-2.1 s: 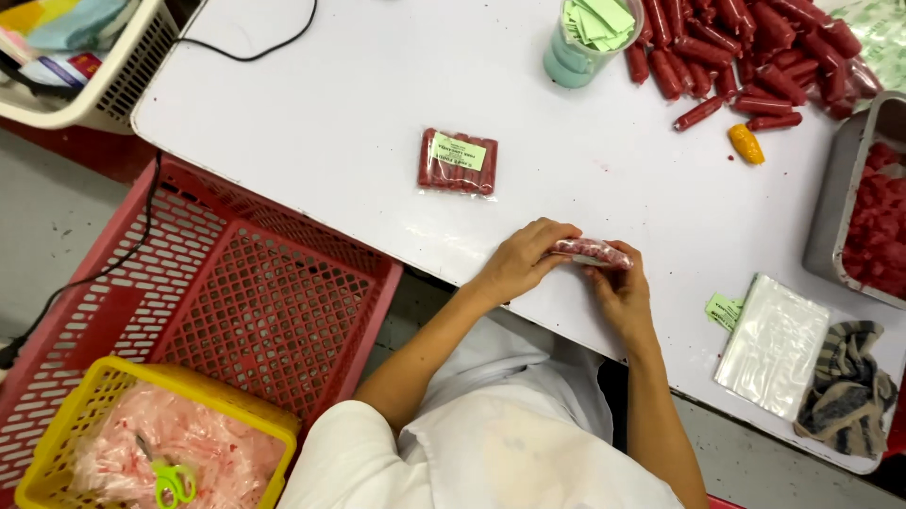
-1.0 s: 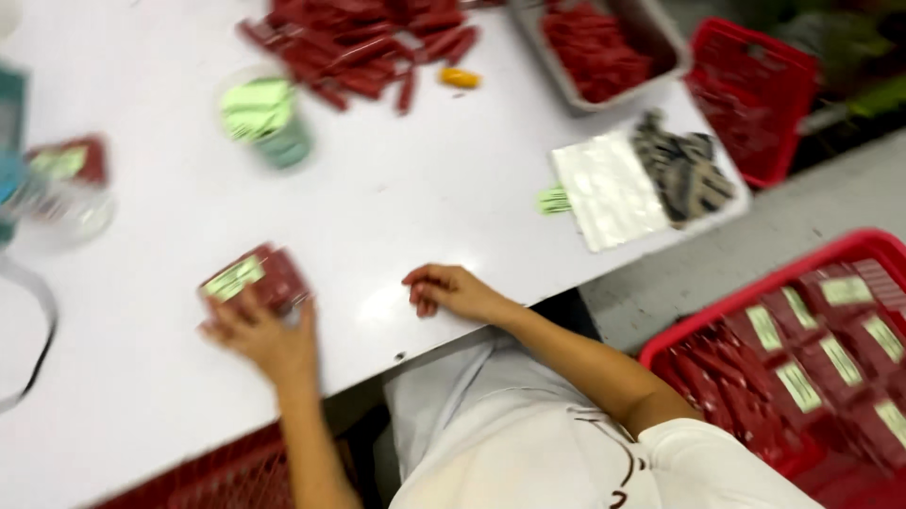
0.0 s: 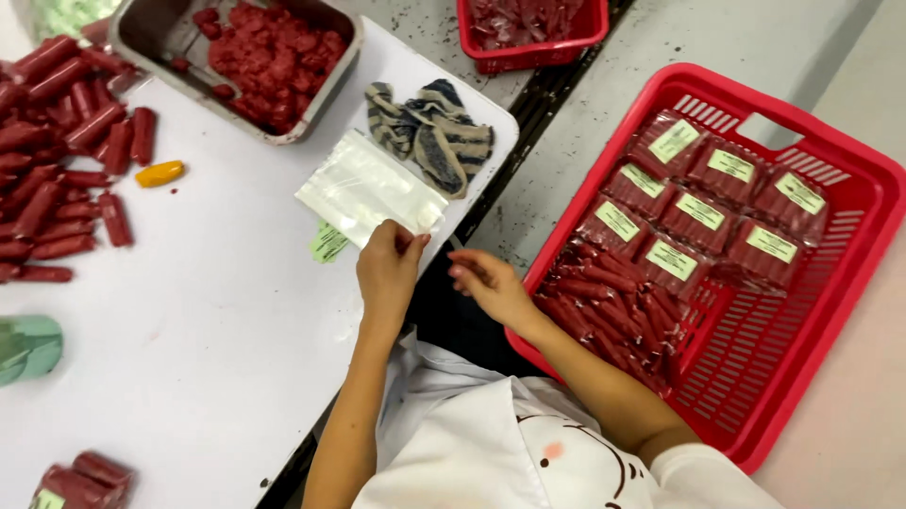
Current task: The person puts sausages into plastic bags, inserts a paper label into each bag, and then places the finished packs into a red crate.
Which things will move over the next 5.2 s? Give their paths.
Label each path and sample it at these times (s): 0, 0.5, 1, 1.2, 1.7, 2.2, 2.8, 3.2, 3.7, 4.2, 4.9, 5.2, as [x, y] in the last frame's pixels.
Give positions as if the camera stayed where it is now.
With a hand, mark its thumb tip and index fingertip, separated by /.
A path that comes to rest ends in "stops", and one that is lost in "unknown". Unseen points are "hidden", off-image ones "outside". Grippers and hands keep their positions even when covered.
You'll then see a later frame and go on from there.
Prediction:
clear plastic bag: [371, 195] [287, 264] [309, 286] [305, 286] [304, 284] [307, 281] [253, 360] [235, 355] [232, 339] [286, 331] [292, 346] [312, 336]
bunch of red sausages: hidden hidden hidden hidden hidden [566, 311] [425, 341] [296, 348] [243, 360] [261, 350] [259, 369] [280, 352]
left hand: [426, 237]/[409, 245] [284, 279]/[262, 286] [334, 316]/[336, 314] [330, 318]/[330, 318] [330, 316]/[330, 316] [333, 313]/[334, 311] [296, 351]/[297, 350] [247, 350]/[255, 339] [254, 369]/[259, 356] [292, 360]/[295, 355] [238, 373]/[235, 360] [258, 363]/[246, 370]
right hand: [457, 270]/[450, 256] [521, 273]/[512, 260] [612, 271]/[625, 264] [581, 289]/[578, 280] [582, 302]/[570, 274] [547, 333]/[551, 294] [437, 352]/[415, 313] [298, 359]/[289, 333] [274, 370]/[261, 347] [306, 356]/[291, 348] [292, 376]/[244, 380] [392, 322]/[369, 324]

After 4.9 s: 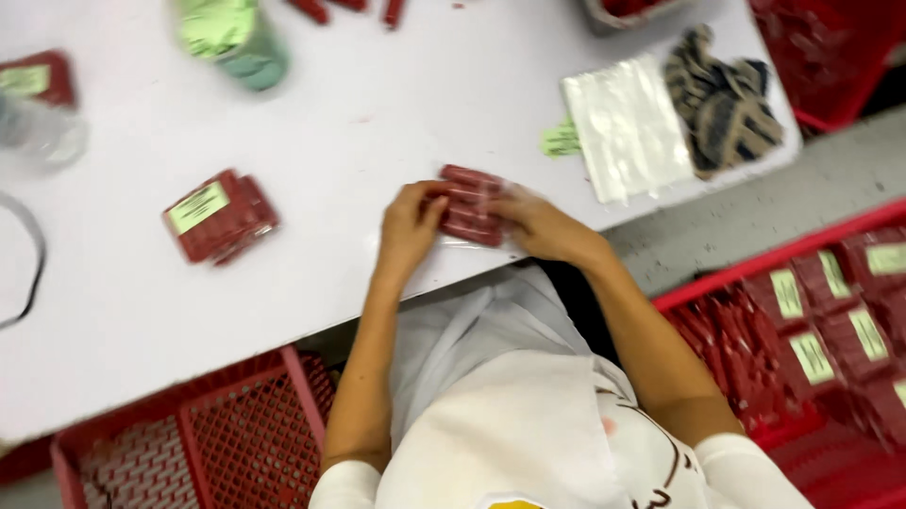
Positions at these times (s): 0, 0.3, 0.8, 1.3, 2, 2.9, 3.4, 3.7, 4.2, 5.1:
clear plastic bag: [478, 208] [485, 212] [486, 211] [472, 217] [433, 216] [417, 218] [430, 203] [437, 187] [442, 187] [425, 183]
bunch of red sausages: [473, 205] [464, 207] [466, 205] [464, 217] [420, 206] [410, 208] [422, 194] [430, 174] [434, 177] [418, 176]
single red sausage: hidden hidden [781, 319] [498, 214] hidden hidden hidden hidden hidden hidden
green paper label: hidden hidden hidden hidden hidden hidden hidden [553, 145] [557, 138] [518, 188]
left hand: [444, 198]/[444, 185] [452, 202]/[439, 201] [442, 200]/[440, 192] [448, 212]/[437, 208] [479, 250]/[451, 208] [439, 274]/[441, 272] [443, 194]/[447, 190] [458, 177]/[458, 169] [500, 225]/[516, 218] [500, 217]/[486, 184]
right hand: [507, 229]/[470, 205] [597, 243]/[578, 231] [761, 334]/[786, 325] [507, 220]/[504, 206] [495, 246]/[518, 220] [410, 237]/[413, 201] [496, 222]/[489, 220] [504, 222]/[509, 206] [554, 151]/[573, 141] [529, 198]/[529, 198]

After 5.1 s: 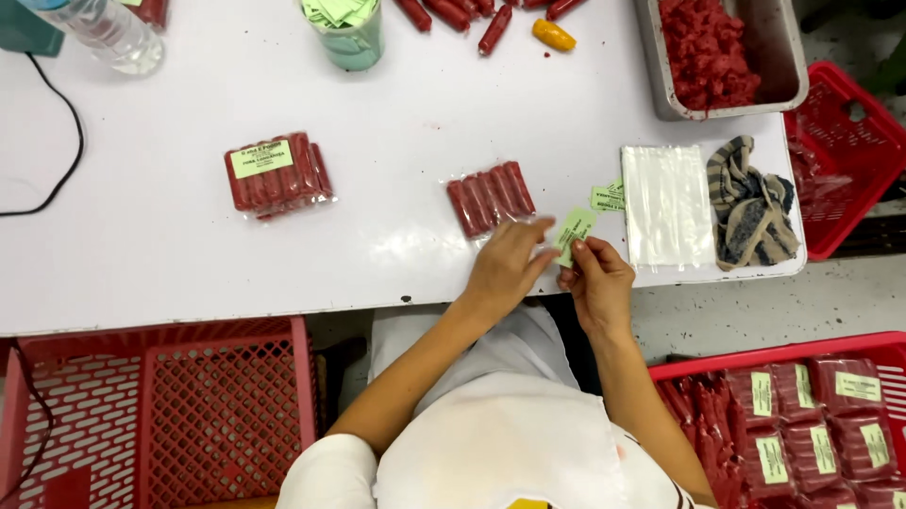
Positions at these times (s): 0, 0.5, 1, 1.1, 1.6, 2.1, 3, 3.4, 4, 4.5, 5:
labelled pack of sausages: [270, 173] [270, 173] [270, 173] [270, 173] [270, 173] [270, 173] [270, 173] [270, 173] [283, 186] [264, 192] [245, 199]
labelled pack of sausages: [317, 181] [317, 181] [317, 181] [317, 181] [317, 181] [317, 181] [317, 181] [317, 181] [297, 200] [288, 200] [279, 200]
clear plastic bag: [494, 206] [519, 231] [518, 240] [519, 237] [536, 255] [522, 213] [490, 211] [383, 208] [280, 165] [258, 180] [239, 182]
bunch of red sausages: [490, 198] [511, 221] [514, 232] [514, 233] [519, 248] [528, 224] [484, 215] [372, 216] [267, 170] [246, 184] [231, 188]
green paper label: [572, 235] [534, 243] [523, 240] [528, 237] [534, 235] [540, 234] [422, 214] [369, 205] [260, 146] [242, 163] [234, 173]
left hand: [553, 255]/[551, 223] [558, 285]/[559, 278] [513, 273]/[516, 245] [517, 273]/[519, 244] [570, 229]/[570, 226] [514, 203]/[509, 199] [460, 231]/[458, 211] [339, 221]/[305, 189] [227, 154]/[209, 155] [214, 178]/[195, 165] [370, 218]/[358, 207]
right hand: [577, 246]/[576, 246] [541, 258]/[537, 262] [529, 246]/[526, 253] [541, 243]/[535, 244] [570, 294]/[558, 301] [558, 198]/[550, 177] [480, 233]/[487, 200] [387, 226]/[397, 166] [269, 154]/[285, 126] [264, 170]/[284, 146] [531, 247]/[520, 232]

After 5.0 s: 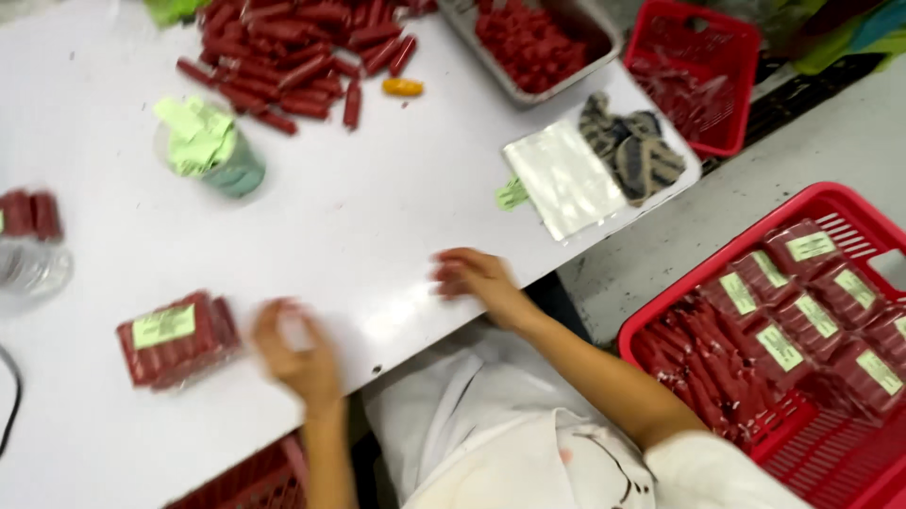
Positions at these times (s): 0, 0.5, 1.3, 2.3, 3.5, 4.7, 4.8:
clear plastic bag: [563, 178] [560, 173] [549, 193] [467, 218] [472, 212] [413, 201] [403, 213]
bunch of red sausages: hidden hidden hidden hidden [730, 366] [502, 262] [515, 258]
left hand: [296, 306]/[280, 302] [587, 223]/[593, 218] [582, 210]/[592, 203] [506, 237]/[511, 232] [508, 237]/[512, 233] [442, 222]/[444, 221] [440, 232]/[451, 221]
right hand: [451, 263]/[438, 255] [678, 314]/[670, 304] [715, 309]/[714, 299] [640, 355]/[657, 329] [709, 373]/[736, 345] [501, 257]/[497, 238] [530, 257]/[522, 241]

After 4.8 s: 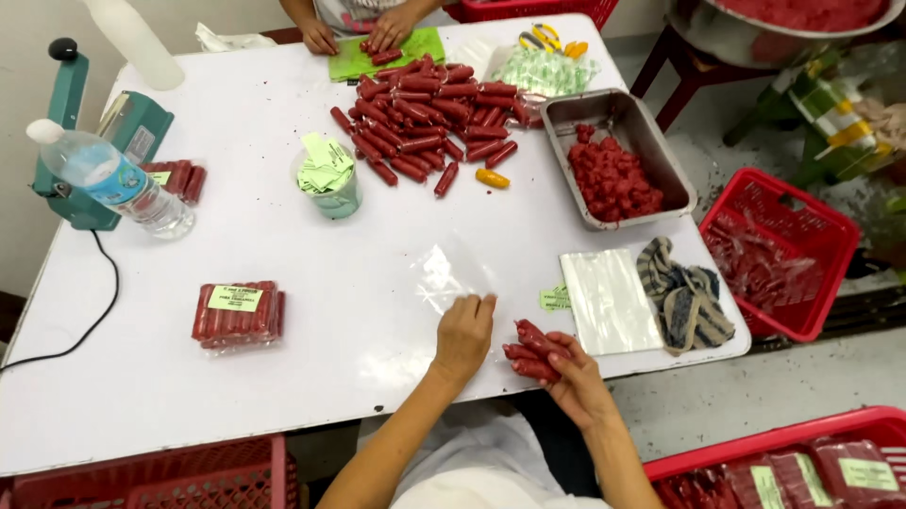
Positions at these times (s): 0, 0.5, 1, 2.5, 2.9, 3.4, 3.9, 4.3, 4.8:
clear plastic bag: [453, 276] [429, 311] [437, 294] [470, 338] [473, 342] [480, 345] [477, 350] [484, 349] [467, 344]
bunch of red sausages: [535, 351] [502, 333] [470, 312] [464, 336] [470, 341] [474, 342] [464, 344] [471, 343] [464, 343]
single red sausage: hidden hidden hidden hidden hidden hidden hidden outside [491, 353]
left hand: [477, 304]/[490, 297] [471, 314]/[484, 317] [485, 320]/[490, 314] [448, 330]/[447, 325] [446, 330]/[446, 314] [456, 327]/[445, 312] [456, 327]/[445, 317] [448, 327]/[444, 320] [448, 342]/[444, 329]
right hand: [548, 355]/[546, 338] [512, 356]/[504, 346] [474, 342]/[481, 316] [475, 338]/[482, 325] [471, 346]/[485, 342] [500, 361]/[487, 341] outside outside [480, 357]/[486, 347]

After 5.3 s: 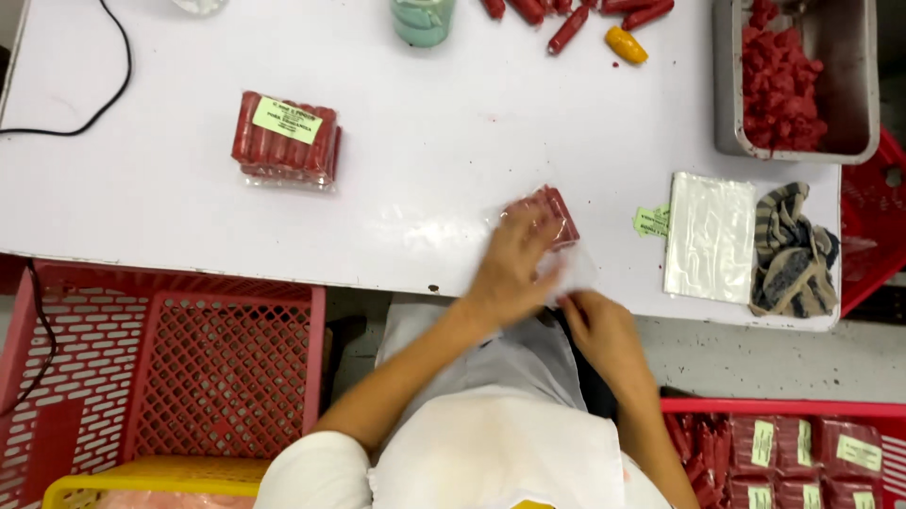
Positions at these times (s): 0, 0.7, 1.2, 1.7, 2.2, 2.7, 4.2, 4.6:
clear plastic bag: [545, 238] [536, 234] [533, 224] [548, 219] [564, 226] [565, 223] [563, 251] [562, 253]
bunch of red sausages: [542, 218] [534, 224] [531, 212] [547, 202] [565, 209] [562, 204] [560, 246] [558, 246]
green paper label: hidden hidden [662, 223] [662, 223] [665, 222] [638, 273] [563, 243] [564, 245]
left hand: [565, 261]/[559, 227] [531, 295]/[537, 286] [545, 269]/[542, 263] [587, 213]/[580, 202] [571, 297]/[592, 298] [622, 270]/[626, 233] [550, 280]/[555, 257] [553, 264]/[539, 259]
right hand: [558, 296]/[566, 309] [527, 258]/[544, 228] [541, 246]/[553, 217] [586, 262]/[582, 268] [661, 232]/[664, 235] [632, 291]/[645, 273] [568, 258]/[564, 248] [593, 265]/[590, 246]

